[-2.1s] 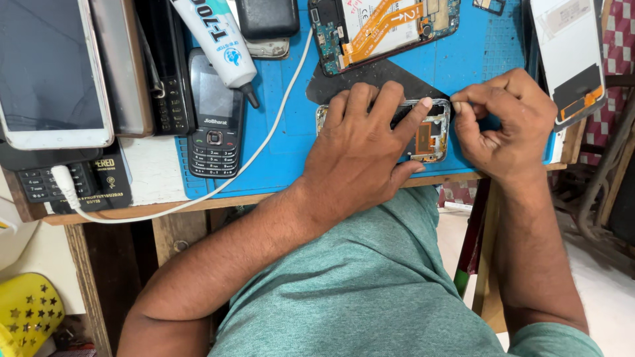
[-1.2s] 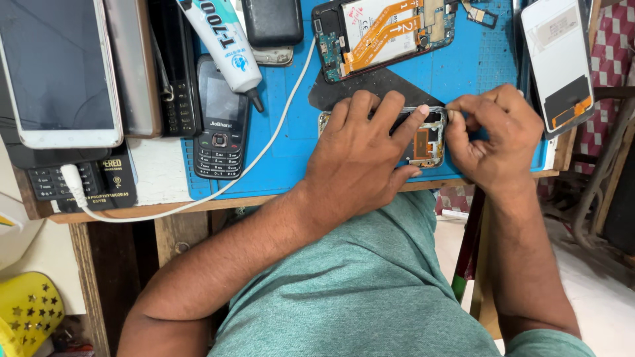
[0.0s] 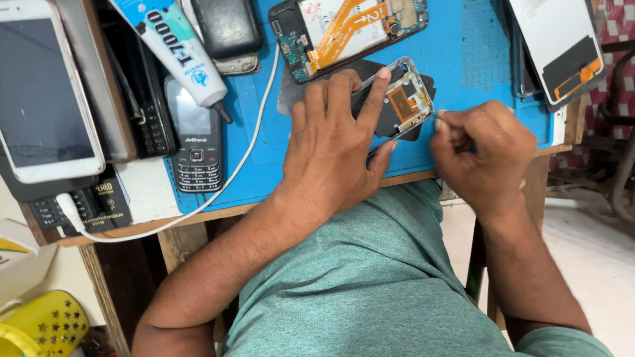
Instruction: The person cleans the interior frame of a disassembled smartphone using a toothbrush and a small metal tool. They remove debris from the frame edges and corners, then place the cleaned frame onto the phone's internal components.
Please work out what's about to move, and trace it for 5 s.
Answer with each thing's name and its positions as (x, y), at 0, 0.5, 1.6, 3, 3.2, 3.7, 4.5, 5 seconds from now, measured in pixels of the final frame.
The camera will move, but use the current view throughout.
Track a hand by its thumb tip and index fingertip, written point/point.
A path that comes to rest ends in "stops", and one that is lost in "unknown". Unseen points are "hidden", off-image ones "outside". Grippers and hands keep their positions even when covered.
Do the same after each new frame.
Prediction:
silver smartphone middle frame: (382, 109) (380, 110) (387, 101) (380, 101) (379, 100) (373, 101) (371, 125) (381, 113)
small metal blade: (435, 114) (425, 122) (439, 101) hidden (474, 109) (477, 103) (473, 96) (468, 98)
left hand: (391, 147)/(383, 68) (387, 150)/(378, 72) (354, 176)/(342, 106) (346, 176)/(335, 100) (348, 177)/(334, 97) (355, 173)/(319, 107) (323, 180)/(331, 162) (321, 179)/(329, 162)
right hand: (439, 118)/(446, 121) (427, 126)/(434, 129) (445, 112)/(447, 118) (381, 161)/(388, 162) (477, 118)/(477, 122) (475, 109)/(483, 102) (482, 104)/(480, 99) (477, 106)/(476, 99)

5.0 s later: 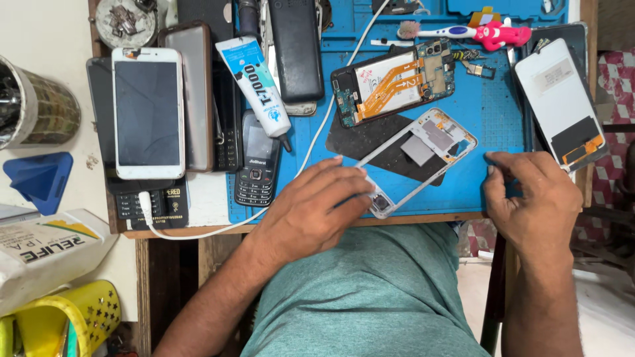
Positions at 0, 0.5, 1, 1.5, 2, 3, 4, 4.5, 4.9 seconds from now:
silver smartphone middle frame: (415, 162) (400, 169) (411, 152) (414, 148) (415, 145) (416, 150) (414, 152) (409, 152) (409, 150)
small metal blade: (487, 160) (505, 151) stops
pink and blue toothbrush: (466, 33) (466, 33) (477, 16) (452, 161) (424, 154) (410, 181) (482, 201) (542, 165) (511, 128)
left hand: (357, 211)/(366, 197) (346, 181)/(339, 128) (369, 214)/(351, 137) (379, 208)/(345, 144) (375, 195)/(349, 141) (378, 204)/(353, 147) (380, 204)/(357, 151) (389, 203)/(363, 148) (388, 202)/(360, 147)
right hand: (495, 166)/(495, 160) (512, 74)/(501, 58) (492, 39)/(501, 20) (464, 183)/(470, 153) (438, 174)/(430, 148) (433, 194)/(426, 173) (478, 220)/(472, 209) (536, 186)/(541, 171) (500, 141)/(499, 116)

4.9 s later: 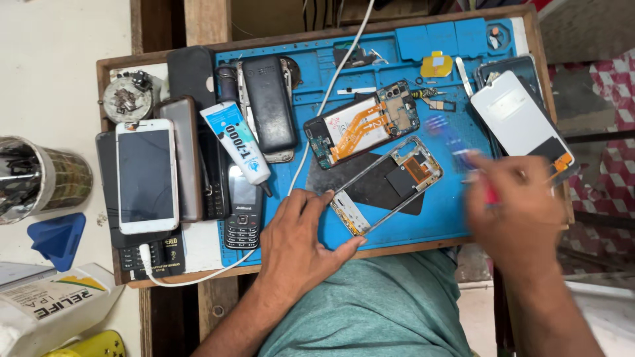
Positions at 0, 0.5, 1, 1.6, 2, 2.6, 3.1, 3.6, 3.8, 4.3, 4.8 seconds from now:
silver smartphone middle frame: (385, 187) (395, 190) (394, 203) (379, 207) (381, 205) (389, 199) (396, 220) stops
pink and blue toothbrush: (466, 164) (549, 156) (461, 214) (449, 194) (427, 236) (525, 186) (484, 164) (502, 186) (514, 188) (464, 188) (386, 246)
phone internals with orange flex cables: (361, 124) (361, 124) (361, 124) (361, 124) (361, 124) (361, 124) (361, 124) (378, 126) (377, 142) (401, 172) (362, 142)
left hand: (359, 244)/(328, 193) (357, 235)/(342, 199) (343, 267)/(357, 239) (367, 264)/(332, 187) (367, 262)/(337, 188) (367, 256)/(344, 194) (368, 241)/(344, 175) (390, 160)/(366, 118) (390, 155)/(372, 141) (358, 142)/(410, 149) (290, 126)/(367, 113)
right hand: (456, 177)/(450, 154) (554, 173)/(574, 156) (475, 224)/(475, 211) (455, 211)/(449, 195) (448, 241)/(439, 231) (534, 201)/(539, 186) (489, 193)/(485, 179) (500, 196)/(515, 178) (500, 195)/(519, 176) (473, 191)/(477, 171) (410, 245)/(400, 235)

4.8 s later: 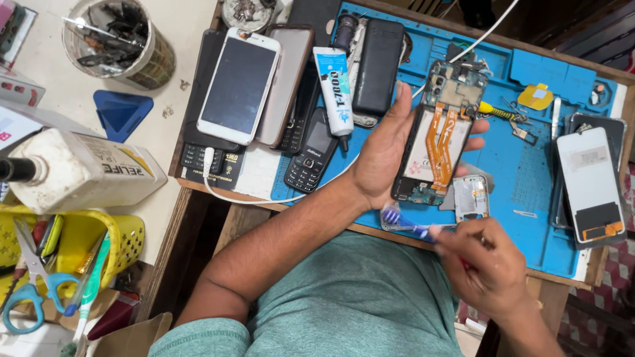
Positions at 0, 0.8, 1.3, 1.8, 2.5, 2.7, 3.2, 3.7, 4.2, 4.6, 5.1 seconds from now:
pink and blue toothbrush: (427, 233) (563, 167) (556, 141) stops
phone internals with orange flex cables: (440, 134) (416, 129) (452, 193) (455, 203) (445, 211) stops
left hand: (396, 90)/(468, 107) (389, 100)/(445, 101) (420, 223)/(472, 160) (430, 228)/(496, 177) (396, 256)/(420, 174) (397, 254)/(416, 175) (397, 257)/(412, 182) (398, 256)/(413, 182) (397, 256)/(412, 181) (398, 253)/(414, 181) (397, 251)/(418, 182)
right hand: (443, 243)/(442, 229) (557, 194)/(566, 184) (517, 218)/(539, 189) (499, 209)/(497, 167) (497, 219)/(495, 192) (495, 219)/(495, 188) (484, 238)/(489, 225) (489, 237)/(486, 232) (514, 166)/(516, 162) (522, 173)/(515, 166) (476, 253)/(487, 192)

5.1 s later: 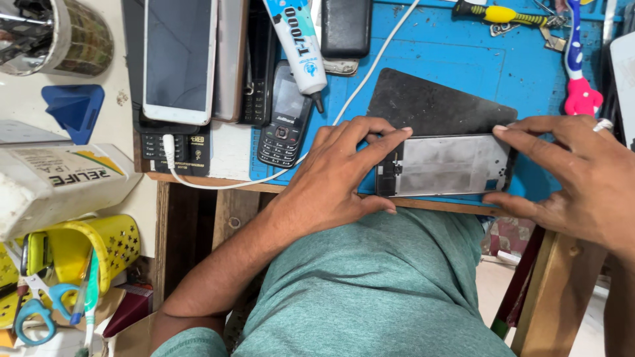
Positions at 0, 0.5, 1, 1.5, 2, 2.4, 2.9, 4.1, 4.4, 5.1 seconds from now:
silver smartphone middle frame: (451, 162) (451, 143) (463, 165) (463, 177) (456, 179) (459, 174) (443, 176) (480, 160) (468, 165) (446, 174)
phone internals with orange flex cables: (446, 166) (451, 168) (463, 157) (463, 168) (455, 170) (457, 170) (442, 173) (479, 165) (468, 157) (447, 164)
left hand: (394, 217)/(410, 134) (395, 160)/(397, 138) (389, 168)/(394, 166) (371, 172)/(391, 155) (375, 176)/(389, 158) (391, 186)/(399, 152) (397, 177)/(403, 170) (405, 173)/(422, 151) (396, 172)/(419, 154) (393, 178)/(424, 162)
right hand: (493, 203)/(504, 129) (502, 191)/(517, 138) (532, 159)/(540, 157) (518, 165)/(513, 153) (530, 186)/(544, 168) (530, 180)/(555, 178) (474, 179)/(491, 177) (550, 165)/(578, 127) (547, 169)/(547, 157) (471, 173)/(484, 172)

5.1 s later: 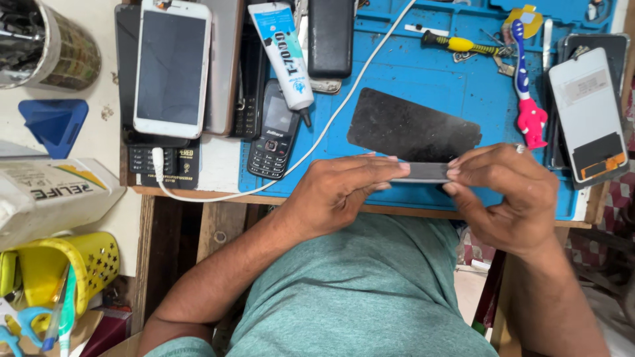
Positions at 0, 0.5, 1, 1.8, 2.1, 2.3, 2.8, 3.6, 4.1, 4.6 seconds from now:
silver smartphone middle frame: (425, 178) (445, 155) (449, 162) (468, 195) (467, 204) (468, 196) (411, 124) (383, 141) (403, 177) (395, 174)
small metal blade: hidden hidden hidden hidden hidden hidden hidden hidden (471, 158) (426, 144)
phone internals with orange flex cables: (425, 171) (445, 161) (450, 167) (467, 185) (467, 198) (467, 189) (411, 126) (383, 135) (408, 174) (399, 170)
left hand: (377, 184)/(405, 169) (385, 166)/(391, 150) (399, 169)/(409, 142) (440, 212)/(435, 194) (440, 219)/(442, 205) (438, 213)/(437, 195) (353, 100)/(369, 85) (353, 109)/(352, 58) (411, 143)/(419, 107) (408, 136)/(416, 103)
right hand: (445, 179)/(456, 177) (475, 151)/(483, 148) (495, 140)/(494, 139) (487, 198)/(511, 165) (484, 201)/(498, 178) (483, 189)/(496, 166) (460, 115)/(458, 108) (521, 133)/(514, 125) (476, 160)/(483, 150) (436, 154)/(432, 146)

